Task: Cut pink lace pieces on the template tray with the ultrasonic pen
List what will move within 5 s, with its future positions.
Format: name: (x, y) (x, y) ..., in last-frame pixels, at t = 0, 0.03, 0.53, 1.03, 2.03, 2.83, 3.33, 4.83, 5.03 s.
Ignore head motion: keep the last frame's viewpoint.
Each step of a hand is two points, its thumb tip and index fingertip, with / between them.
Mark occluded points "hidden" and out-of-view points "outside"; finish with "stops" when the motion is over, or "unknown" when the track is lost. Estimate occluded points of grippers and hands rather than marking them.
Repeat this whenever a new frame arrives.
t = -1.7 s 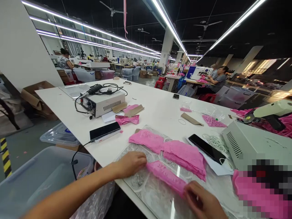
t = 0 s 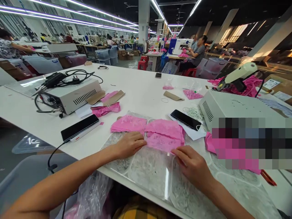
pink lace piece: (162, 142) (161, 148) (157, 161) stops
pink lace piece: hidden hidden (161, 128) (161, 129) (157, 129) (196, 129) (210, 181) (204, 178) (204, 178)
plain pink fabric piece: (230, 153) (230, 153) (230, 153) (230, 153) (230, 153) (230, 153) (230, 153) (235, 147) (236, 148)
left hand: (144, 143)/(146, 146) (142, 146)/(144, 150) (147, 134)/(147, 133) unknown
right hand: (178, 154)/(170, 152) (177, 159)/(169, 158) (170, 142)/(165, 137) (169, 138)/(165, 135) (156, 129)/(155, 126) (219, 132)/(214, 136) (251, 199)/(249, 197) (242, 164)/(234, 162) (242, 164)/(234, 162)

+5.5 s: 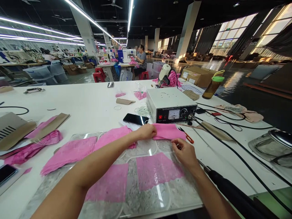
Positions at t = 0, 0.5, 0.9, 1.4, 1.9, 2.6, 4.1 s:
plain pink fabric piece: (168, 131) (164, 130) (165, 130) (164, 129) (154, 164) (163, 166) (166, 171)
right hand: (173, 143)/(171, 143) (167, 135)/(165, 135) (165, 134)/(166, 136) (175, 134)/(171, 132) (177, 166)/(168, 164) (185, 170)/(176, 166) (184, 169)/(184, 166)

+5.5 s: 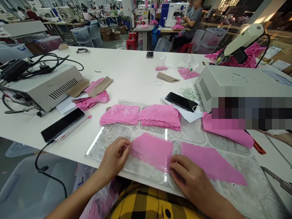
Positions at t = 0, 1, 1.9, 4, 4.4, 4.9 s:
black ultrasonic pen: (281, 181) (281, 181) (281, 181) outside outside outside
left hand: (129, 145)/(132, 147) (122, 150)/(126, 150) (144, 162)/(154, 157) (219, 165)/(228, 166) (220, 171)/(231, 173) (219, 172)/(228, 173)
right hand: (174, 167)/(169, 169) (173, 171)/(167, 174) (195, 184)/(185, 185) outside outside outside

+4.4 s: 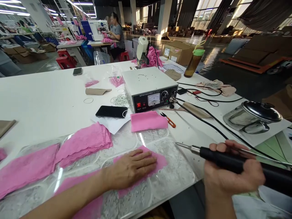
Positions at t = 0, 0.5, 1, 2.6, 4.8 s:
black ultrasonic pen: (242, 167) (227, 175) (225, 173) hidden outside
left hand: (147, 173)/(157, 167) (148, 175)/(157, 168) (148, 175)/(156, 167) (107, 196)/(122, 185) outside/(98, 211)
right hand: (247, 159)/(234, 147) (231, 173)/(219, 161) (227, 171)/(216, 160) unknown

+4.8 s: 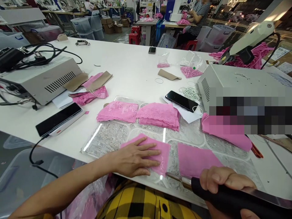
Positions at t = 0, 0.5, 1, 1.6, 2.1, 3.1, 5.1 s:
black ultrasonic pen: (237, 200) (240, 192) (243, 187) (260, 189) (261, 188) (260, 187) hidden
left hand: (150, 176)/(161, 165) (151, 184)/(161, 171) (150, 179)/(158, 164) (150, 181)/(160, 169) (149, 183)/(162, 170) (150, 188)/(163, 171) (153, 194)/(165, 171)

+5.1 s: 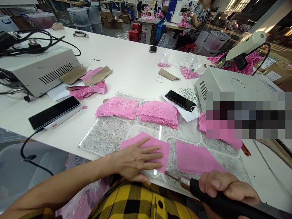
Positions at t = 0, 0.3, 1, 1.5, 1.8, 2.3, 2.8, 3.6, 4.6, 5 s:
black ultrasonic pen: hidden hidden hidden (144, 151) (141, 149) (148, 144) (148, 143) (185, 137) (182, 136) (175, 137)
left hand: (152, 188)/(164, 167) (153, 187)/(163, 166) (110, 143)/(129, 144) (109, 143)/(126, 147) (110, 144)/(125, 148) (110, 143)/(122, 149) (111, 144)/(123, 149) (131, 155)/(140, 145) (129, 160)/(138, 146) (117, 161)/(126, 150)

